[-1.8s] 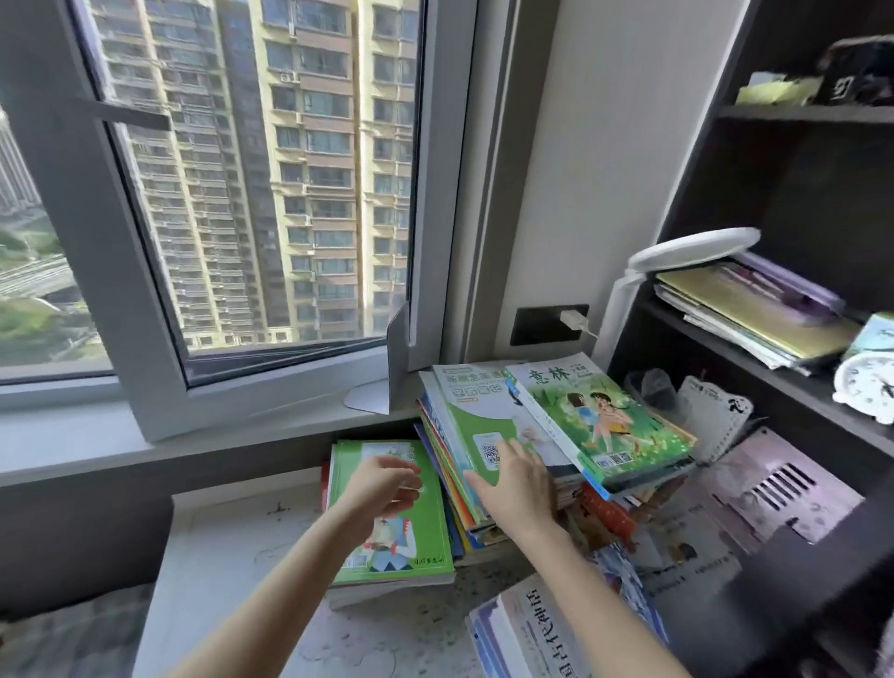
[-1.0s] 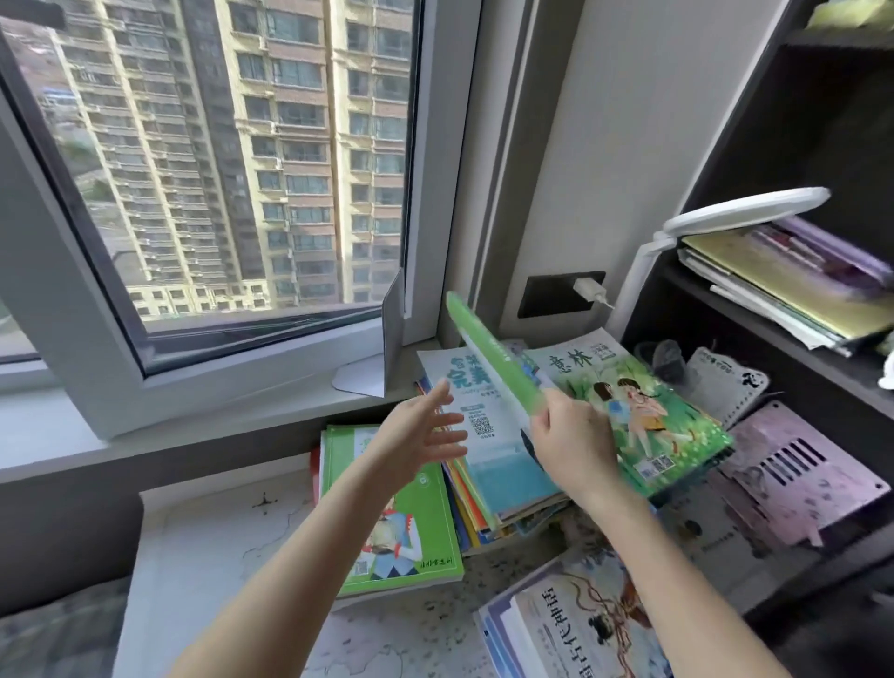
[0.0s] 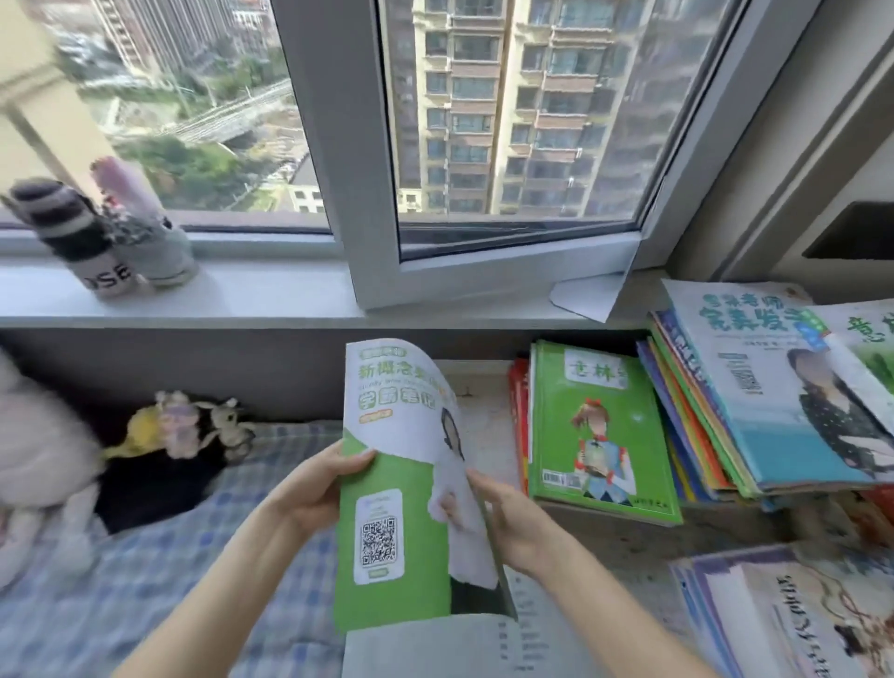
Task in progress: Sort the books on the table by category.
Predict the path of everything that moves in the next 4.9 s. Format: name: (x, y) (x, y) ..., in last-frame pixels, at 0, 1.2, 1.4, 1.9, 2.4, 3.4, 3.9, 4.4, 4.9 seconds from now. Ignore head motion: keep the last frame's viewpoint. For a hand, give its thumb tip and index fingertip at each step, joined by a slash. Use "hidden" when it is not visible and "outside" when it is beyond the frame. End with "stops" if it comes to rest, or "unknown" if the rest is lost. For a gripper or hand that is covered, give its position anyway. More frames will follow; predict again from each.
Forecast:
green and white English workbook: (412, 482) (447, 426) (447, 426) (447, 426) hidden hidden hidden hidden hidden
teal and white pronunciation book: (566, 366) (566, 366) (811, 347) (641, 415) (432, 482) (434, 424) stops
green magazine with two children on a swing: (869, 356) (869, 356) (869, 356) (869, 356) (869, 356) (869, 356) outside (781, 398) (648, 395)
left hand: (385, 476)/(404, 444) (620, 404)/(626, 392) (699, 370)/(691, 381) (607, 408)/(630, 395) (394, 487)/(385, 483) (611, 387)/(626, 374) (750, 399)/(776, 394) (763, 405)/(755, 407) (632, 364)/(635, 369)
right hand: (457, 473)/(440, 492) (736, 435)/(780, 434) (782, 405)/(798, 420) (712, 426)/(734, 418) (490, 496)/(484, 485) outside outside (845, 432)/(799, 430) outside

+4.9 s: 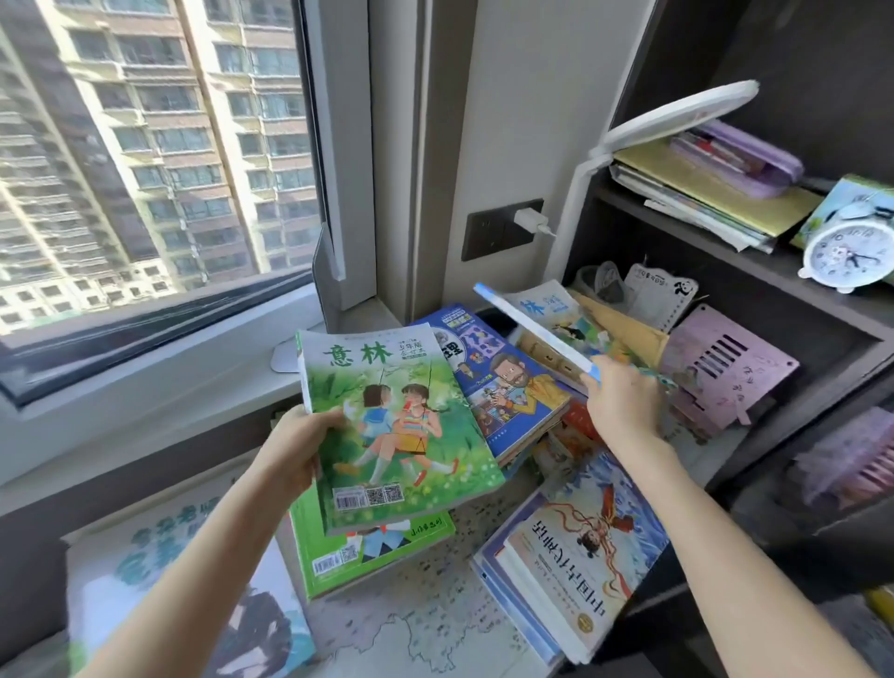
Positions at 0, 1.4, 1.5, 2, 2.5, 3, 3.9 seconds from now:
green magazine with two children on a swing: (395, 422) (235, 541) (230, 620) hidden hidden hidden hidden
illustrated magazine with blue title: (566, 343) outside outside outside outside outside outside
left hand: (346, 415)/(352, 418) outside outside outside outside outside/(248, 668) (414, 446)/(418, 446)
right hand: (591, 368)/(598, 363) (271, 652)/(297, 542) outside/(301, 620) outside outside outside (530, 432)/(531, 452)

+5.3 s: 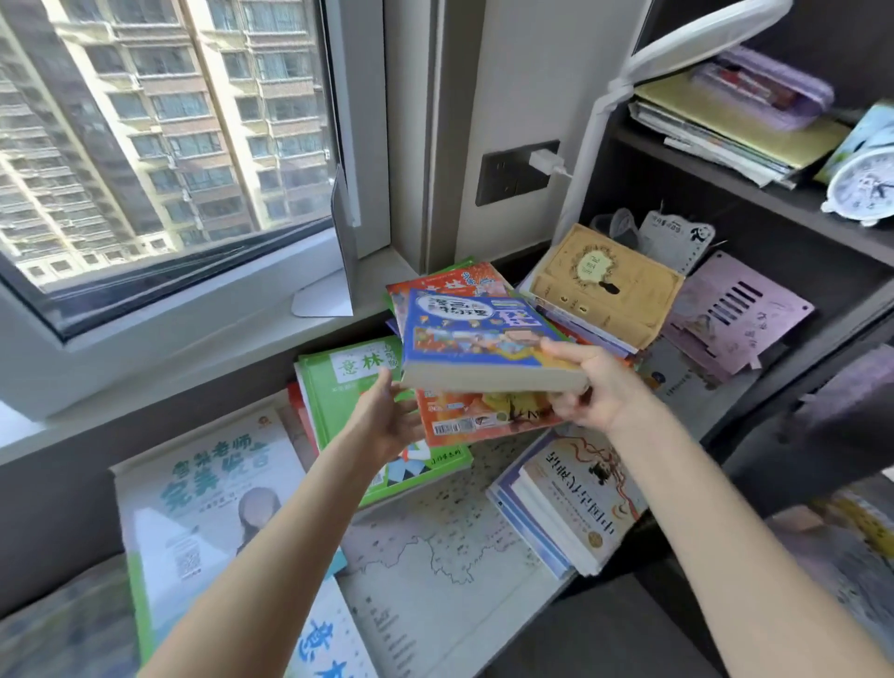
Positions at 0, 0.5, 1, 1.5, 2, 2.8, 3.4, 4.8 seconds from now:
blue physics comic book: (482, 335) (549, 561) (498, 677) (491, 629) (470, 603) (457, 605) stops
orange magazines: (468, 405) (468, 405) (468, 405) (468, 405) (468, 405) (471, 357) (490, 350) outside
left hand: (393, 367)/(426, 383) (457, 514)/(465, 528) (457, 598)/(438, 598) (373, 586)/(389, 562) (370, 596)/(362, 553) (412, 440)/(409, 438) (418, 404)/(418, 399) outside
right hand: (532, 348)/(530, 363) (650, 630)/(599, 581) (533, 636)/(525, 633) (513, 615)/(506, 604) (485, 600)/(486, 595) (529, 397)/(530, 401) (568, 370)/(564, 371) outside/(353, 670)

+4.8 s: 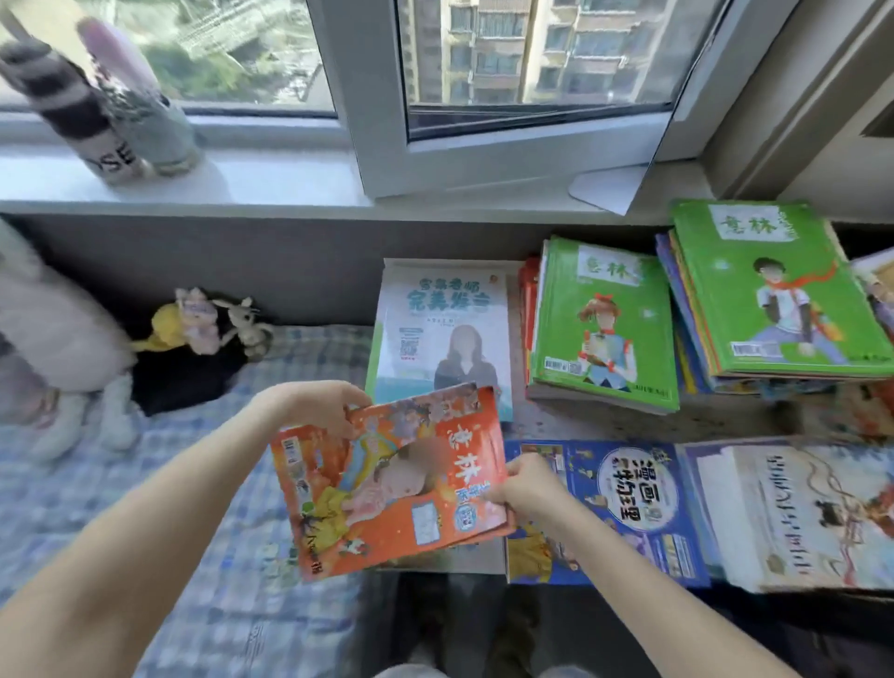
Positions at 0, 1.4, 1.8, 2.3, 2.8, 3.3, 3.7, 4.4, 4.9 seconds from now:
orange magazines: (391, 478) (378, 508) (378, 508) (378, 508) (378, 508) (378, 508) (354, 531) (346, 434) (370, 580)
green magazine with red-scarfed boy: (775, 291) (717, 324) (594, 334) (568, 335) (541, 391) (433, 424) (442, 420) (377, 515) (387, 487)
green magazine with girl in red vest: (605, 324) (605, 324) (648, 289) (626, 291) (570, 290) (435, 329) hidden hidden hidden
left hand: (350, 431)/(363, 430) (653, 329)/(629, 319) (543, 344)/(524, 338) (512, 339)/(505, 345) (495, 368)/(489, 345) (399, 397)/(377, 362) (293, 434)/(270, 434) (345, 438)/(326, 406) (392, 433)/(388, 400)
right hand: (487, 496)/(493, 490) (781, 398)/(767, 399) (654, 371)/(663, 368) (594, 389)/(625, 365) (574, 400)/(591, 380) (479, 412)/(492, 384) (482, 371)/(517, 349) (443, 509)/(449, 500) (464, 536)/(460, 541)

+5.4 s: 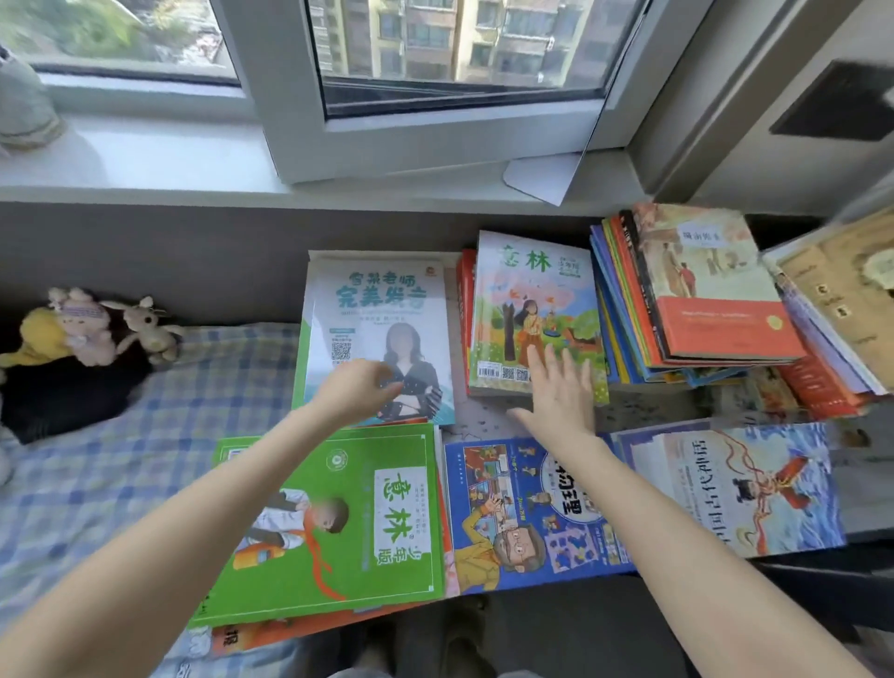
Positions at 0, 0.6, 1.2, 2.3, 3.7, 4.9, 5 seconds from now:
pastel magazine with girl in orange dress: (538, 315) (495, 368) (331, 489) (355, 513) stops
thin blue and yellow inventions book: hidden (553, 311) (553, 311) (553, 311) (558, 300) (574, 297) (562, 311)
green chemistry comic book: hidden hidden hidden hidden (546, 356) (510, 305) (487, 297)
left hand: (402, 380)/(391, 383) (466, 371)/(469, 351) (294, 446)/(306, 426) (508, 320)/(486, 324) (557, 312)/(557, 322) (479, 299)/(469, 293) (455, 291)/(445, 285)
right hand: (510, 399)/(536, 338) (499, 416)/(508, 394) (415, 475)/(409, 469) (712, 386)/(722, 385) (598, 370)/(588, 321) (604, 365)/(610, 338) (583, 384)/(587, 348)

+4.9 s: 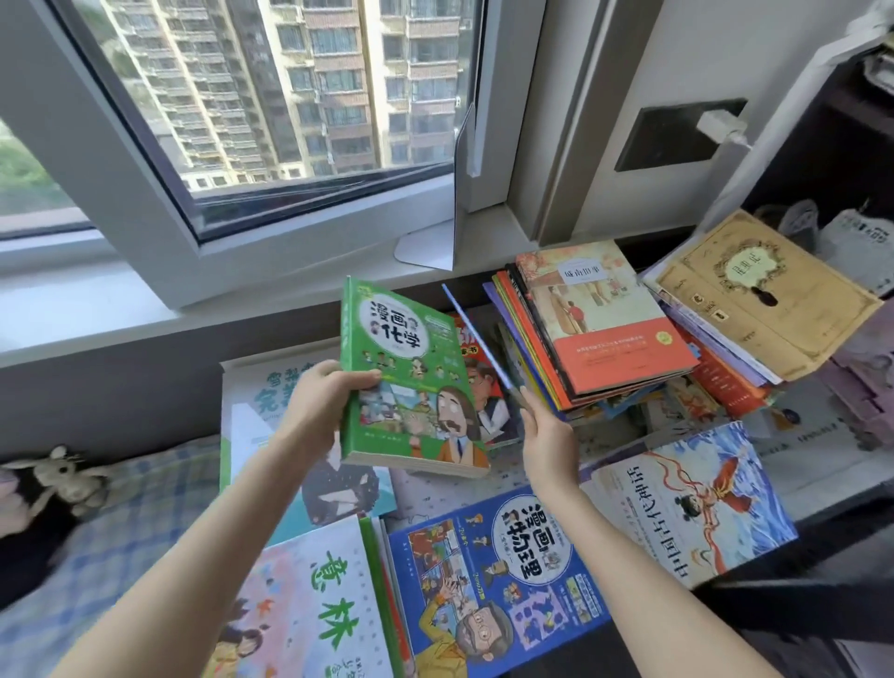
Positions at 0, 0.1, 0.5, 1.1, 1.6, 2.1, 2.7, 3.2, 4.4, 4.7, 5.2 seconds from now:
thin blue and yellow inventions book: (486, 350) (480, 364) (481, 386) (481, 386) (481, 386) (515, 364) (602, 312) (625, 331) (567, 331) (535, 326) (437, 370)
green chemistry comic book: (412, 380) (385, 379) (333, 449) (513, 569) (513, 589) (513, 589) (513, 589) hidden hidden hidden hidden
red Rockefeller book: (482, 384) (482, 384) (482, 384) (482, 384) (482, 384) (448, 380) (435, 432) (519, 604) (505, 580) stops
red math comic book: hidden hidden hidden hidden hidden hidden hidden (445, 399) (452, 381) (418, 382) (248, 409)
left hand: (382, 381)/(370, 378) (353, 381)/(342, 377) (298, 466)/(310, 431) (478, 518)/(473, 495) (392, 440)/(393, 448) (429, 414)/(415, 420) (393, 418)/(381, 414) (461, 542)/(455, 523) (456, 401)/(441, 398) (409, 389)/(400, 380) (228, 419)/(220, 401)
right hand: (526, 411)/(528, 383) (515, 433)/(511, 395) (504, 434)/(506, 418) (579, 541)/(613, 520) (503, 479)/(536, 436) (536, 396)/(537, 378) (671, 356)/(659, 348) (696, 379)/(690, 356) (638, 395)/(639, 358) (608, 399)/(618, 359) (458, 420)/(449, 386)

